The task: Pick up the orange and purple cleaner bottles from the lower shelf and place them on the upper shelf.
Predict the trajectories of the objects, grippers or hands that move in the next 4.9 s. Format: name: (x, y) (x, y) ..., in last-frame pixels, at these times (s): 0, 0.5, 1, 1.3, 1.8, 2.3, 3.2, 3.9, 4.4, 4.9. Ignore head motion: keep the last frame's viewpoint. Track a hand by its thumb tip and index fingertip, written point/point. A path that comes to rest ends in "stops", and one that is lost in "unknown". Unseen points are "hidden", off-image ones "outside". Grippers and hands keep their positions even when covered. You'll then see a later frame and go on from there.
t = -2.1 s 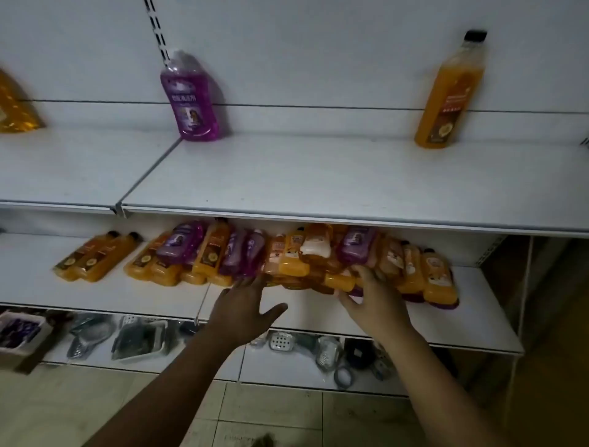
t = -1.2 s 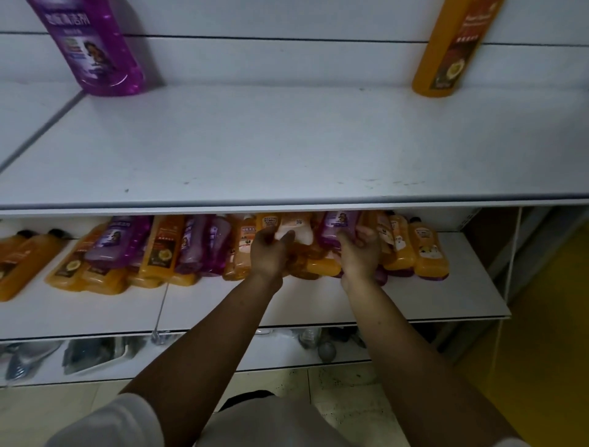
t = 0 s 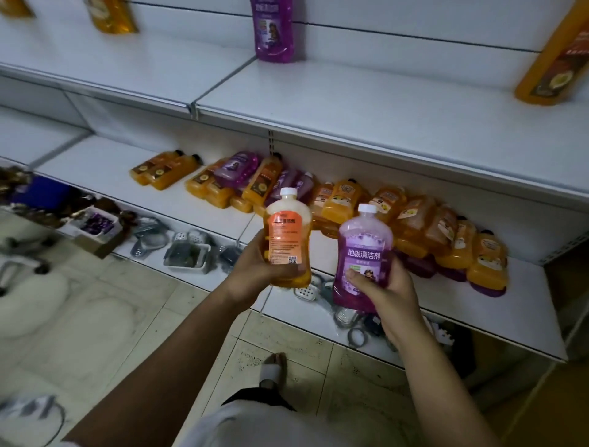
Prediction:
orange cleaner bottle with white cap: (288, 240) (156, 194) outside outside outside outside outside stops
purple cleaner bottle: (364, 260) (268, 189) (43, 114) (25, 60) (53, 1) outside outside outside (141, 7) outside
left hand: (305, 272)/(291, 235) (190, 232)/(158, 180) outside outside outside outside outside outside (76, 14)/outside (224, 64)/(235, 42)
right hand: (346, 274)/(361, 248) (253, 215)/(277, 180) (33, 146)/(66, 117) (24, 92)/(42, 64) (40, 18)/(73, 2) outside outside (93, 7)/outside (125, 20)/(158, 3) (252, 22)/outside

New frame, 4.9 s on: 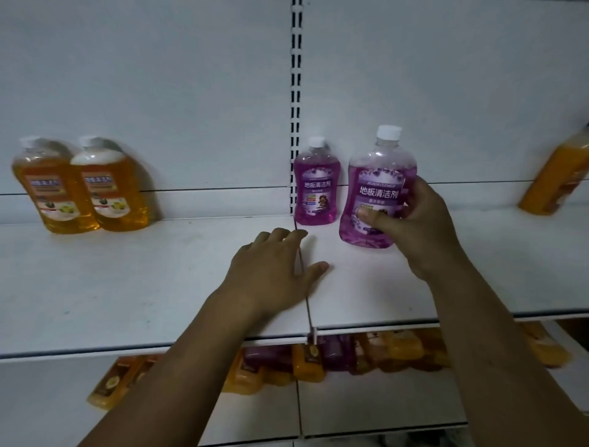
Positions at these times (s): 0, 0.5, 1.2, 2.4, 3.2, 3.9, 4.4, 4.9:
purple cleaner bottle: (378, 191) (371, 167) (362, 184) (356, 194) stops
wide orange cleaner bottle with black cap: hidden hidden hidden (450, 358) (409, 331) (408, 361) outside outside
orange cleaner bottle with white cap: hidden hidden hidden (478, 344) (437, 326) (446, 356) (415, 426) (296, 416)
left hand: (327, 260)/(307, 224) (326, 261)/(307, 244) (323, 261)/(307, 241) (428, 442)/(415, 416) (418, 333)/(398, 336) (430, 386)/(400, 374) outside/(349, 446) outside
right hand: (358, 214)/(379, 181) (359, 188)/(376, 160) (352, 205)/(377, 175) (521, 373)/(519, 364) (441, 322)/(433, 338) (464, 378)/(442, 371) outside/(411, 427) outside/(292, 419)

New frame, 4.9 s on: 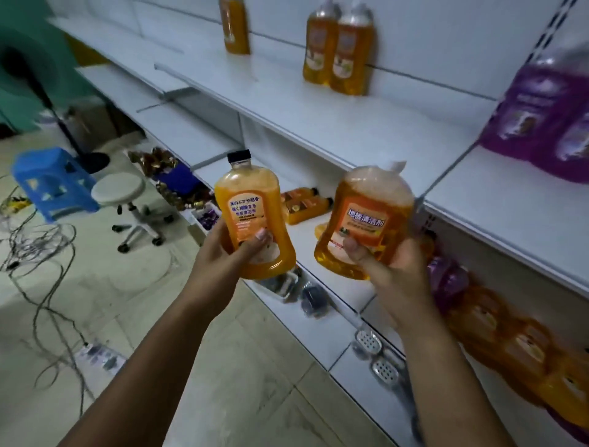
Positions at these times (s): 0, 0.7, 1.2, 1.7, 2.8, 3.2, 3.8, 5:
wide orange cleaner bottle with black cap: (254, 218) (256, 68) (304, 33) (309, 44) (249, 40) (211, 6) (247, 6) (254, 35)
orange cleaner bottle with white cap: (364, 221) (355, 61) (386, 43) (391, 64) (388, 77) stops
left hand: (260, 231)/(252, 208) (256, 77)/(255, 58) (296, 33)/(304, 21) (300, 41)/(308, 31) (238, 6)/(248, 8) outside outside (235, 8)/outside
right hand: (346, 238)/(361, 216) (324, 66)/(355, 49) (358, 48)/(391, 29) (366, 67)/(400, 47) (273, 41)/(290, 28) (212, 58)/(228, 49) (199, 67)/(214, 63) (202, 68)/(214, 62)

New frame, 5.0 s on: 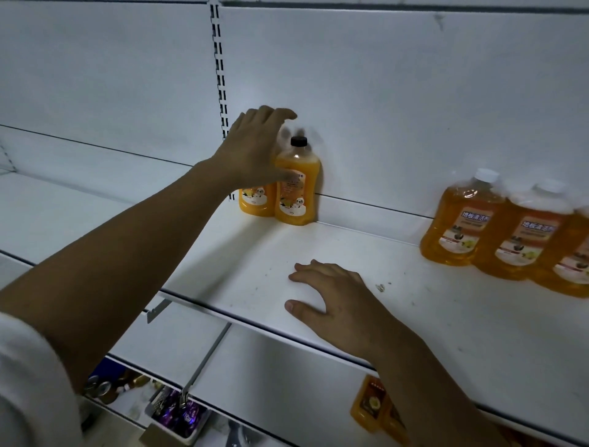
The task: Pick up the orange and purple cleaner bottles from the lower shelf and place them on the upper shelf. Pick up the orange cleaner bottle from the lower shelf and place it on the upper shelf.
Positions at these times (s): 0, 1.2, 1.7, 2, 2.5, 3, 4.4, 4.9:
tall orange cleaner bottle with black cap: (370, 402) (370, 402) (370, 402) (378, 396) (384, 425) outside hidden hidden
tall orange cleaner bottle with black cap: (394, 422) (394, 422) (394, 422) (406, 405) outside outside hidden hidden
left hand: (297, 177)/(291, 119) outside (384, 405)/(361, 384) (378, 396)/(365, 403) outside/(386, 433) outside unknown
right hand: (287, 299)/(288, 270) outside (412, 426)/(427, 419) (396, 410)/(425, 412) outside outside unknown

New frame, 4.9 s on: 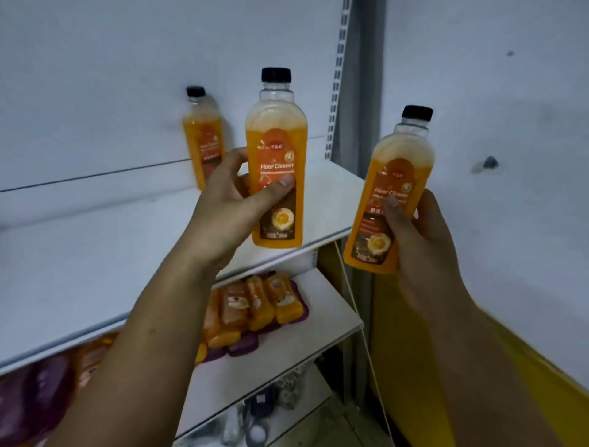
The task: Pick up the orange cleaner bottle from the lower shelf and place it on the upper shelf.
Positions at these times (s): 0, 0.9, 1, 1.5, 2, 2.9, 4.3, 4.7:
tall orange cleaner bottle with black cap: (276, 163) (238, 105) (236, 105) (234, 140) (237, 151) stops
tall orange cleaner bottle with black cap: (390, 194) (281, 104) (273, 110) (267, 128) (265, 137) (270, 146) stops
left hand: (290, 176)/(273, 153) (258, 106)/(235, 57) (264, 105)/(233, 60) (247, 132)/(233, 85) (242, 138)/(214, 71) (212, 149)/(160, 104) (210, 343)/(189, 331) (207, 303)/(200, 312)
right hand: (390, 197)/(388, 190) (280, 101)/(285, 91) (274, 109)/(279, 98) (268, 128)/(275, 103) (268, 144)/(278, 113) (273, 138)/(289, 112) (248, 326)/(253, 308) (229, 304)/(241, 305)

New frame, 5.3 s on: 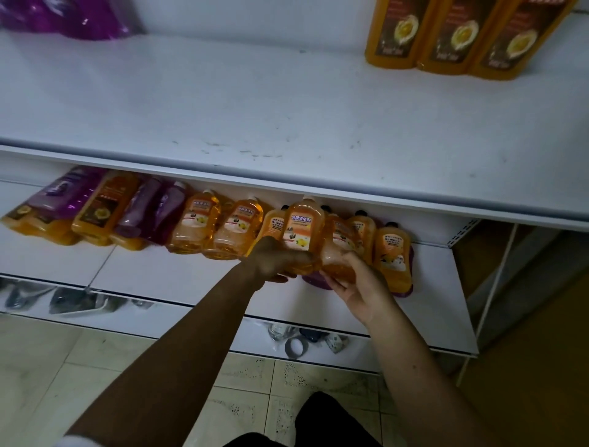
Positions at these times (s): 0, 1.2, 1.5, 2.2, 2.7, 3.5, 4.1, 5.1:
orange cleaner bottle with white cap: (302, 236) outside hidden hidden outside outside outside outside
orange cleaner bottle with white cap: (339, 247) outside outside outside outside outside outside outside
left hand: (315, 256)/(300, 241) outside unknown
right hand: (334, 254)/(340, 247) outside outside outside outside outside outside outside

